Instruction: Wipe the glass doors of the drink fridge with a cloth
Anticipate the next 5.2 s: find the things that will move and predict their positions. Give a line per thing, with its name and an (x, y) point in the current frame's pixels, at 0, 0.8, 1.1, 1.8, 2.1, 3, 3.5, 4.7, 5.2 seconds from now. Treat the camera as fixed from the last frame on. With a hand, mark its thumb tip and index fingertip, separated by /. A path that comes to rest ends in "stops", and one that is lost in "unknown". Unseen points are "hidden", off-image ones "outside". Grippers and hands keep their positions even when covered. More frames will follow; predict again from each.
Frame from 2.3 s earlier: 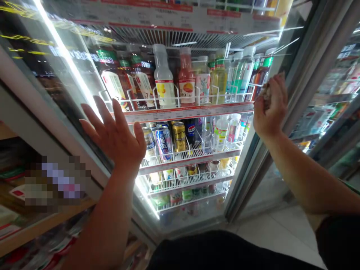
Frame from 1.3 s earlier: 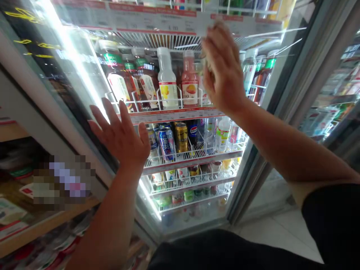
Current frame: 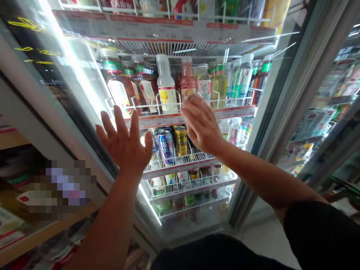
crumpled beige cloth: (191, 99) (203, 111) (194, 140) (188, 132) (201, 86) (194, 41) (227, 91) (186, 139) (174, 142)
left hand: (152, 134)/(135, 111) (152, 133)/(135, 110) (152, 133)/(135, 110) (151, 134)/(135, 111) (152, 134)/(135, 110) (150, 134)/(134, 111) (152, 134)/(135, 112) (196, 149)/(201, 137) (184, 156)/(189, 142)
right hand: (190, 125)/(178, 108) (198, 135)/(193, 120) (194, 158)/(181, 152) (193, 145)/(180, 137) (196, 114)/(185, 92) (194, 50)/(178, 29) (224, 107)/(219, 90) (225, 156)/(225, 143) (224, 157)/(234, 142)

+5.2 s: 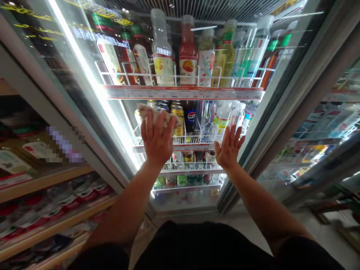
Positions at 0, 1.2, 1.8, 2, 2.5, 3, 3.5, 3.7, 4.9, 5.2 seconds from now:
crumpled beige cloth: (160, 116) (131, 112) (182, 120) (186, 119) (186, 132) (180, 139) (168, 135) (164, 137) (135, 160) (122, 142)
left hand: (170, 133)/(175, 118) (147, 130)/(144, 115) (191, 137)/(201, 124) (193, 135)/(204, 123) (190, 146)/(202, 137) (185, 152)/(196, 143) (175, 149)/(186, 139) (173, 152)/(181, 141) (149, 165)/(148, 156) (140, 153)/(136, 141)
right hand: (216, 142)/(228, 127) (217, 143)/(227, 129) (215, 143)/(227, 130) (214, 143)/(226, 130) (219, 145)/(227, 133) stops

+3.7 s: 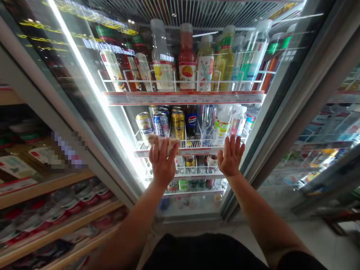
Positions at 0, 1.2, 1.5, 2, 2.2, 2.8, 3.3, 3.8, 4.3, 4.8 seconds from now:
crumpled beige cloth: (163, 142) (135, 164) (122, 146) (137, 143) (155, 147) (176, 126) (183, 109) (189, 94) (183, 109) (165, 119)
left hand: (172, 156)/(181, 146) (149, 169)/(148, 160) (140, 157)/(136, 145) (151, 152)/(148, 139) (164, 157)/(169, 146) (183, 142)/(191, 129) (189, 128)/(200, 113) (195, 114)/(206, 98) (188, 127)/(197, 114) (172, 134)/(181, 123)

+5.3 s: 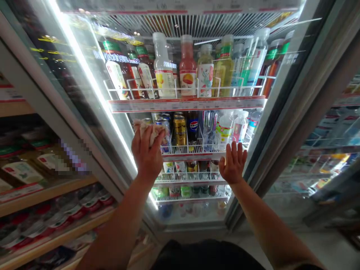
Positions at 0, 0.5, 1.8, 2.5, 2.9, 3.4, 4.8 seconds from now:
crumpled beige cloth: (149, 130) (132, 135) (110, 113) (134, 115) (148, 106) (161, 107) (158, 127)
left hand: (158, 145)/(165, 134) (144, 149)/(147, 135) (127, 131)/(125, 114) (147, 131)/(150, 115) (158, 126)/(165, 113) (170, 125)/(178, 112) (163, 142)/(173, 133)

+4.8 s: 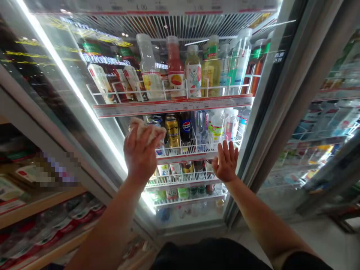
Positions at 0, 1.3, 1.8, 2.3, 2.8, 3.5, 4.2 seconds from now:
crumpled beige cloth: (148, 131) (141, 175) (123, 155) (163, 146) (178, 145) (175, 123) (196, 147)
left hand: (154, 146)/(163, 136) (146, 183)/(152, 172) (131, 163)/(131, 148) (164, 156)/(173, 144) (177, 154)/(189, 144) (180, 138)/(190, 126) (190, 166)/(185, 163)
right hand: (216, 157)/(220, 145) (216, 158)/(220, 145) (215, 157)/(220, 145) (216, 158)/(219, 145) (216, 157)/(220, 145) (215, 158)/(219, 145) (188, 169)/(184, 156)

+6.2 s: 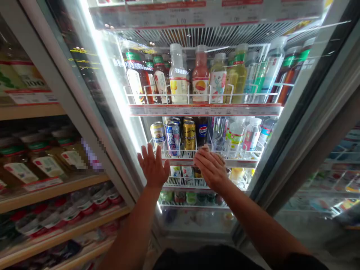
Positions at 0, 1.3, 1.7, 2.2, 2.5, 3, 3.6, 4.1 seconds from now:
crumpled beige cloth: (201, 152) (166, 136) (194, 126) (200, 144) (231, 129) (250, 135) (237, 162) (247, 165)
right hand: (203, 164)/(195, 155) (160, 152)/(151, 141) (184, 144)/(175, 134) (197, 159)/(187, 148) (224, 145)/(223, 133) (240, 149)/(241, 139) (232, 171)/(229, 163) (242, 172)/(243, 165)

